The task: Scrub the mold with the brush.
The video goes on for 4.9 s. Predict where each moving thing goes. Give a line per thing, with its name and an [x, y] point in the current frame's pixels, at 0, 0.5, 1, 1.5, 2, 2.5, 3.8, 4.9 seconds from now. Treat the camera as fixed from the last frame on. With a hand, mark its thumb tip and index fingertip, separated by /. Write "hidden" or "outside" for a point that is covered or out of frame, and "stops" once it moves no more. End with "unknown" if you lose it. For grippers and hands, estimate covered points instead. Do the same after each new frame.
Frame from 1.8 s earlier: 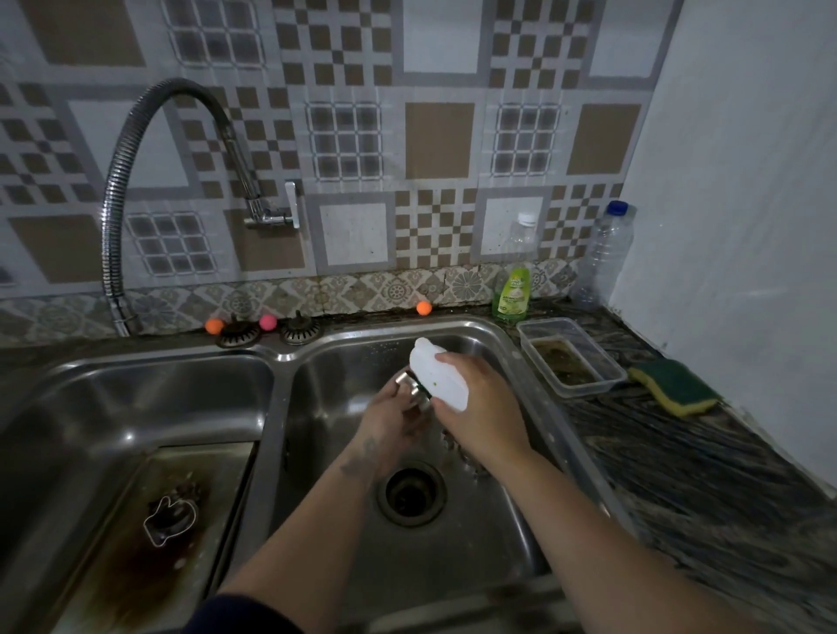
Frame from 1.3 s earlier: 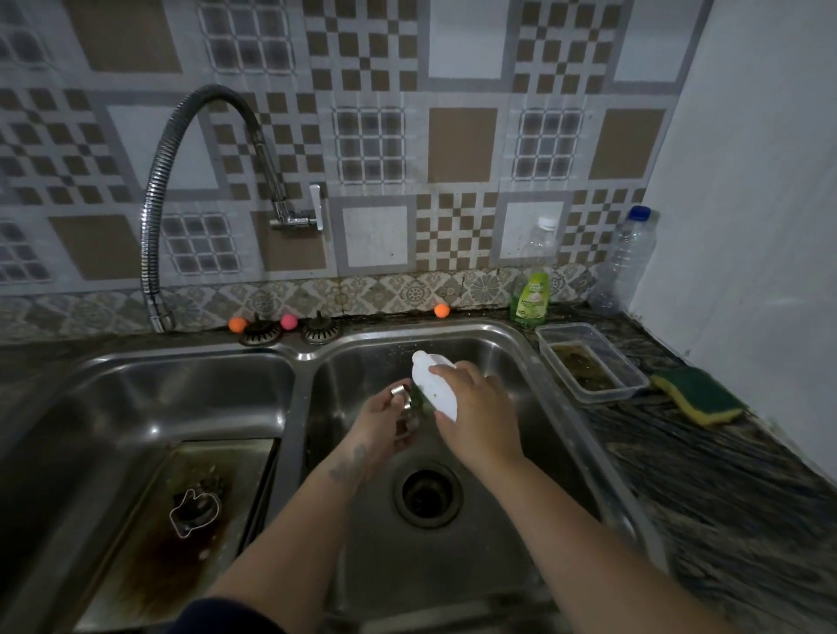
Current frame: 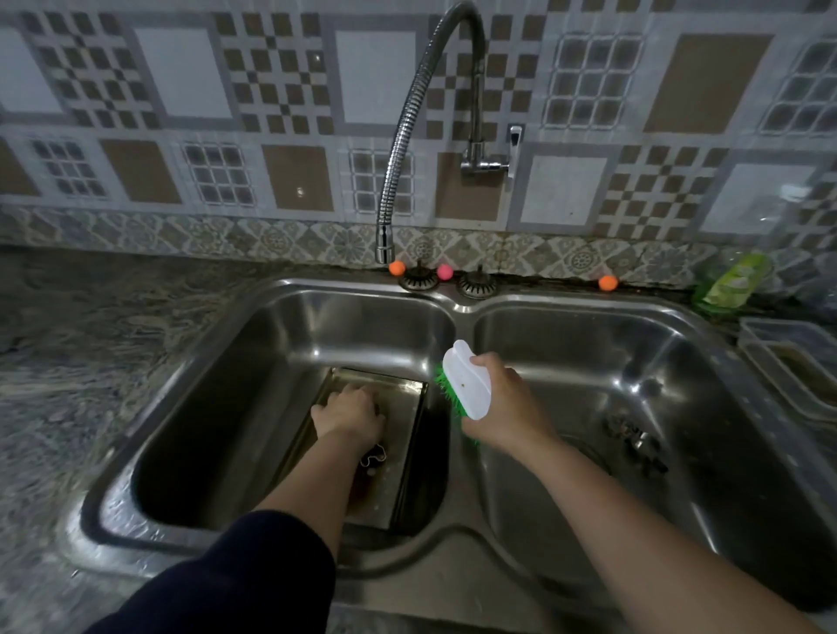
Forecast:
white scrub brush with green bristles: [464, 382] [656, 379] outside [805, 353] [834, 323] [691, 372] [651, 375] [719, 375]
rounded metal mold: [646, 454] [646, 454] [646, 454] [646, 454] [644, 411] [631, 401] [578, 396] [588, 383]
left hand: [379, 412]/[374, 393] [535, 379]/[539, 361] [676, 454]/[650, 439] [657, 467]/[661, 445] [666, 420]/[663, 388] [674, 425]/[669, 408] [578, 415]/[584, 387] [602, 376]/[584, 347]
right hand: [464, 420]/[471, 361] [648, 410]/[657, 349] outside [804, 366]/[815, 328] [826, 339]/outside [684, 392]/[698, 346] [637, 378]/[669, 352] [714, 382]/[732, 344]

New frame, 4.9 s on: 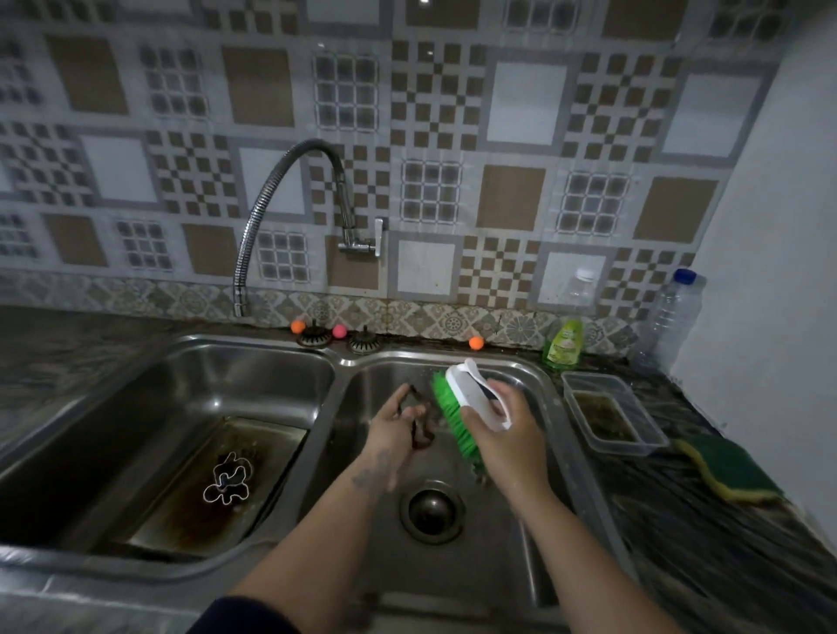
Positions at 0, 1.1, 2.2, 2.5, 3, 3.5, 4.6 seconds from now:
white scrub brush with green bristles: [469, 403] [294, 413] [281, 419] [329, 420] [572, 385] [602, 392] [516, 400]
rounded metal mold: [418, 421] [243, 435] hidden hidden hidden hidden [269, 437]
flower-shaped metal mold: [479, 471] [479, 471] [479, 471] [479, 471] [479, 471] [483, 462] [467, 414]
left hand: [412, 411]/[408, 388] [237, 439]/[244, 419] [259, 435]/[276, 418] [304, 413]/[322, 400] [435, 443]/[444, 436] [492, 463]/[487, 447] [477, 424]/[482, 413]
right hand: [463, 408]/[480, 379] [301, 433]/[313, 395] [286, 455]/[307, 408] [331, 446]/[354, 410] [564, 400]/[584, 370] [600, 402]/[607, 376] [511, 418]/[519, 379]

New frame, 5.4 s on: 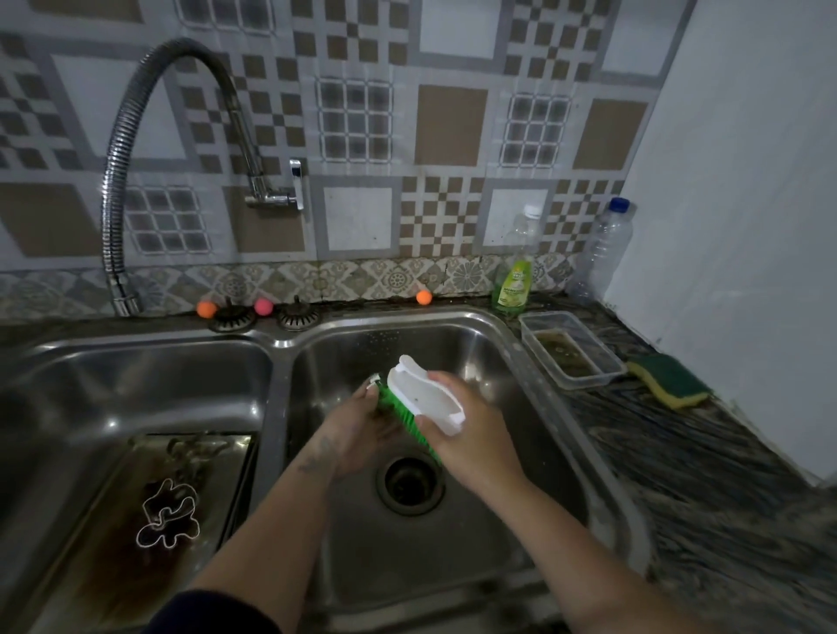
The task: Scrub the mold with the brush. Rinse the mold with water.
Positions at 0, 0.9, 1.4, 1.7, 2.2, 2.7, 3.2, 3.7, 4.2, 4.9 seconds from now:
white scrub brush with green bristles: [421, 399] [426, 398] [449, 426] [480, 435] [615, 424] [624, 432] stops
flower-shaped metal mold: [377, 390] [388, 406] [405, 430] [424, 433] [477, 452] [413, 455] [165, 492] [173, 483] [169, 497] [169, 497]
flexible chrome faucet hose: [127, 131] [127, 131] [127, 131] [127, 131] [127, 131] [127, 131] [127, 131] [127, 131] [127, 131] [128, 89]
left hand: [382, 387]/[399, 375] [398, 422]/[394, 405] [424, 450]/[421, 432] [450, 458]/[444, 438] [502, 468]/[482, 440] [433, 467]/[415, 446] [160, 512]/[154, 484] [147, 510]/[154, 471] [99, 369]/[116, 355] [106, 178]/[134, 205]
right hand: [420, 417]/[425, 371] [420, 424]/[423, 376] [440, 446]/[446, 398] [480, 461]/[485, 410] [625, 450]/[636, 410] [529, 484]/[521, 440] [231, 489]/[264, 442] [215, 504]/[253, 434] [206, 503]/[244, 438] [285, 167]/[303, 167]

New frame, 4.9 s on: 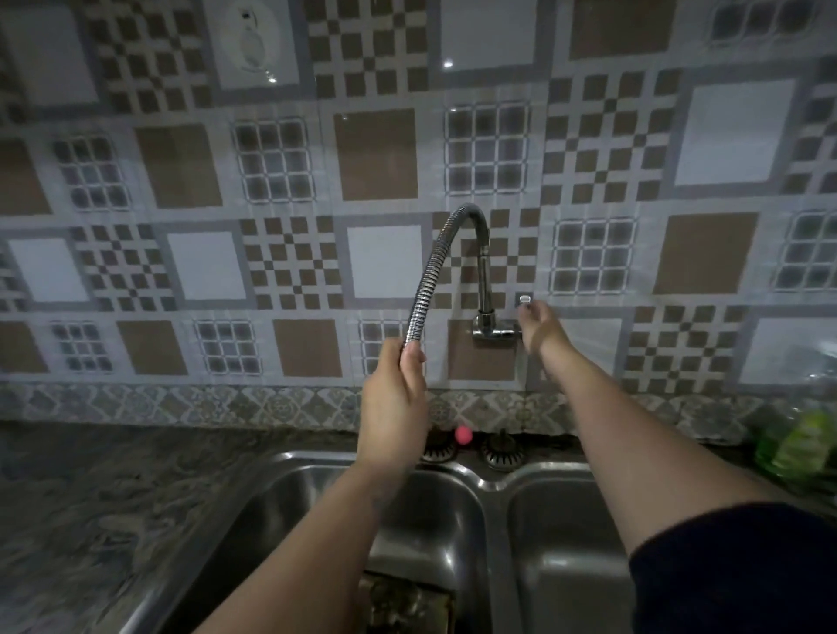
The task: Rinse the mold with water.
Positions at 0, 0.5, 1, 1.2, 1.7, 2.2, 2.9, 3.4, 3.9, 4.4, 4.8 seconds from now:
mitten-shaped metal mold: outside outside outside outside outside [391, 632] outside outside [570, 622] outside [687, 631]
flexible chrome faucet hose: [435, 261] [429, 276] [411, 326] [399, 374] stops
chrome faucet lever: [526, 314] [518, 334] stops
left hand: [410, 341]/[427, 365] [403, 347]/[417, 372] [375, 420]/[403, 462] [359, 571]/[374, 589] outside/[371, 617] [380, 621]/[402, 622] outside/[384, 620] [380, 622]/[397, 621] outside/[513, 570] outside/[509, 570] outside/[510, 570]
right hand: [520, 305]/[529, 301] [537, 365]/[512, 338] [376, 560]/[366, 572] [397, 604]/[386, 605] [391, 633]/[384, 630] outside/[388, 619] [406, 612]/[394, 613] [364, 617]/[399, 608] outside/[559, 592] outside/[696, 626] outside/[688, 600]

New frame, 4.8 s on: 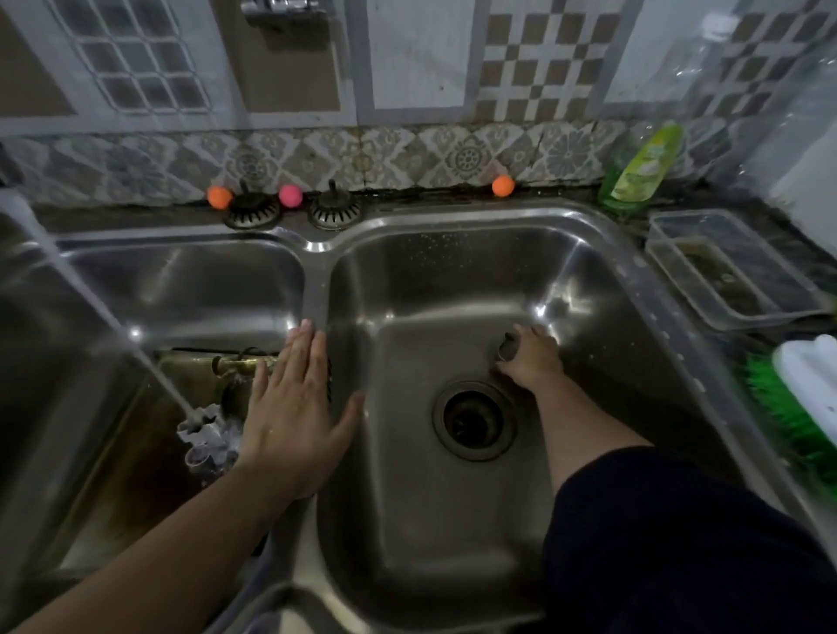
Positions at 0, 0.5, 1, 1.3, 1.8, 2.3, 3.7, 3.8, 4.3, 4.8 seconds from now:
flower-shaped metal mold: [201, 426] [201, 426] [214, 419] [212, 418] [223, 397] [199, 393] [532, 368] stops
left hand: [361, 387]/[317, 319] [357, 385]/[321, 326] [165, 436]/[189, 421] [165, 417]/[184, 420] [184, 396]/[209, 406] [170, 373]/[189, 348] [367, 379]/[317, 312] [370, 381]/[318, 312] [289, 421]/[284, 372] [184, 457]/[206, 453]
right hand: [494, 362]/[515, 325] [388, 353]/[386, 322] [209, 441]/[206, 410] [197, 432]/[189, 425] [210, 387]/[197, 387] [185, 357]/[182, 337] [515, 377]/[546, 349] [502, 375]/[534, 342] [264, 365]/[262, 344] [237, 440]/[244, 440]

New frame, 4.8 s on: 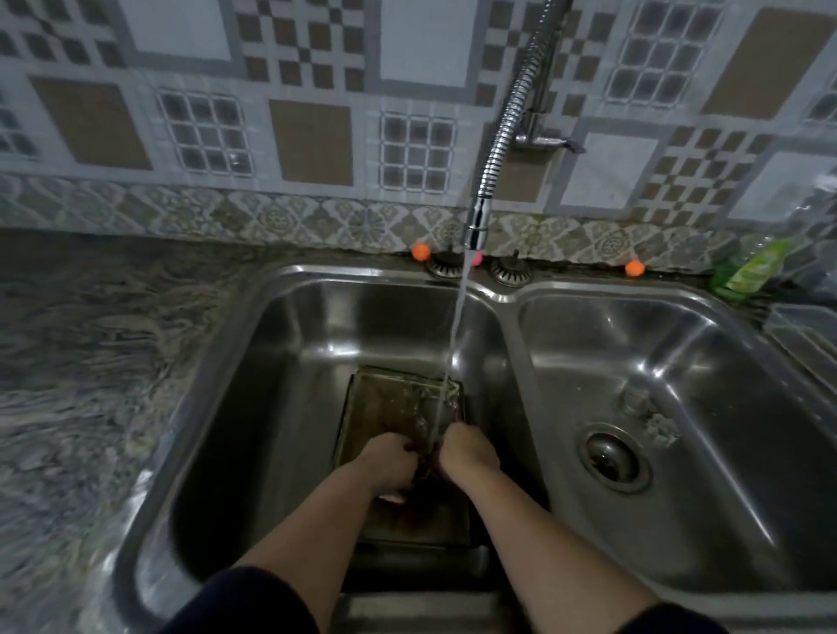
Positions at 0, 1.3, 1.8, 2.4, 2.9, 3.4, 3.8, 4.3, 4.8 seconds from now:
gingerbread-man metal mold: [421, 468] [446, 394] [535, 370] [680, 431] [681, 425] [676, 432] stops
rounded metal mold: [451, 409] [451, 409] [451, 409] [451, 409] [451, 409] [451, 409] [437, 414] [420, 420] [447, 398]
left hand: [414, 453]/[415, 454] [422, 401]/[441, 398] [532, 358]/[521, 346] [578, 401]/[534, 349] [574, 399]/[535, 348] [573, 414]/[536, 356] [435, 441]/[418, 404] [407, 415]/[399, 420] [422, 394]/[436, 403]
right hand: [446, 445]/[442, 447] [442, 411]/[434, 361] [565, 388]/[544, 334] [671, 432]/[676, 421] [684, 425]/[683, 413] [611, 402]/[609, 389] [461, 404]/[450, 392] [422, 422]/[425, 432] [445, 405]/[436, 389]

